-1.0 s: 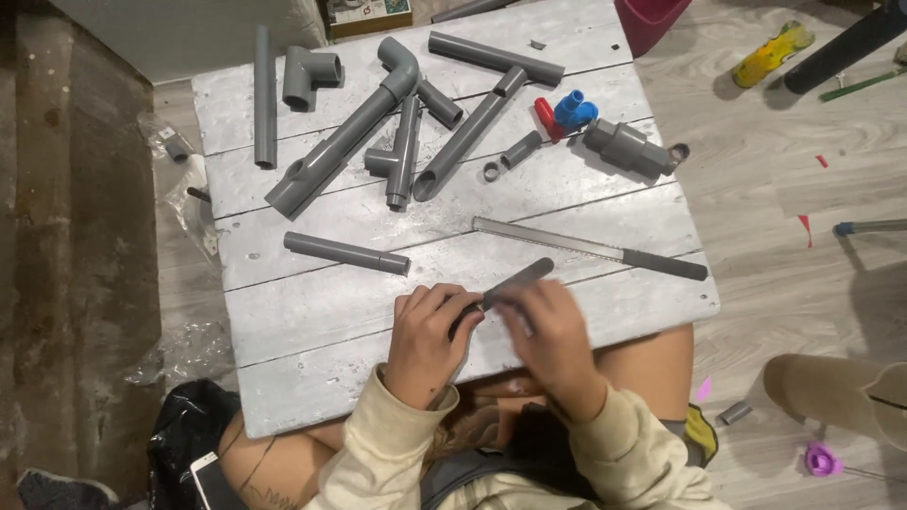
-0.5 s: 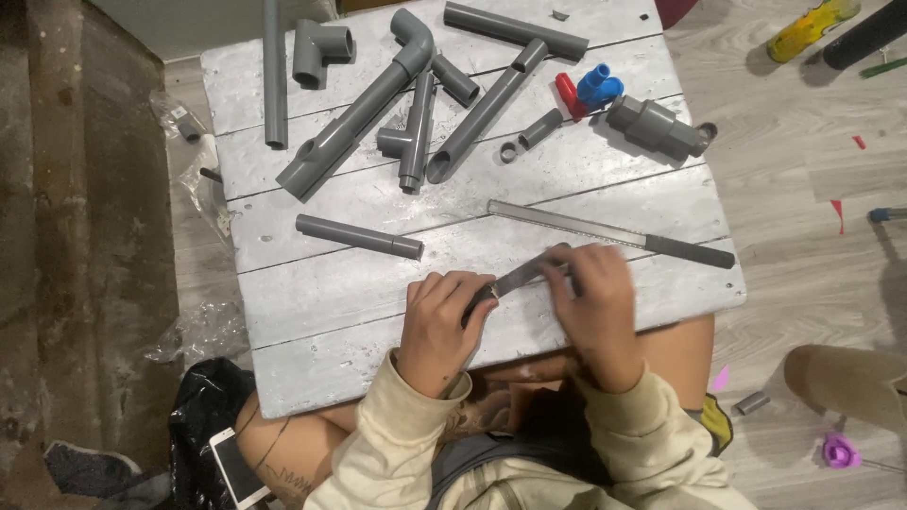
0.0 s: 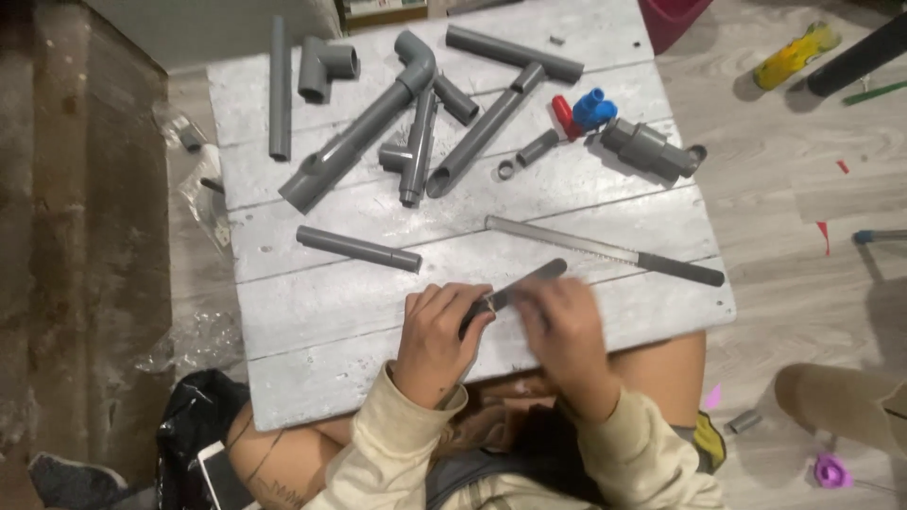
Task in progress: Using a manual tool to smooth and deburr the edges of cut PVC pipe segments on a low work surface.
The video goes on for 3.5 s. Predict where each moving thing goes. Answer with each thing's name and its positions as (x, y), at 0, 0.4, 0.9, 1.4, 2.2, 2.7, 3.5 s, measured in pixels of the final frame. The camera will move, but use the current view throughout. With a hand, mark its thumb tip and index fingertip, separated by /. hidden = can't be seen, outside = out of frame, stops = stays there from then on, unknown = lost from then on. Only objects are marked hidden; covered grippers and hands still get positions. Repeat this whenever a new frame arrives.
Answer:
right hand: (516, 297)/(515, 291) (500, 311)/(500, 302) (523, 288)/(530, 282) (525, 287)/(528, 285) (508, 309)/(511, 301) (543, 283)/(549, 273) (539, 283)/(543, 277)

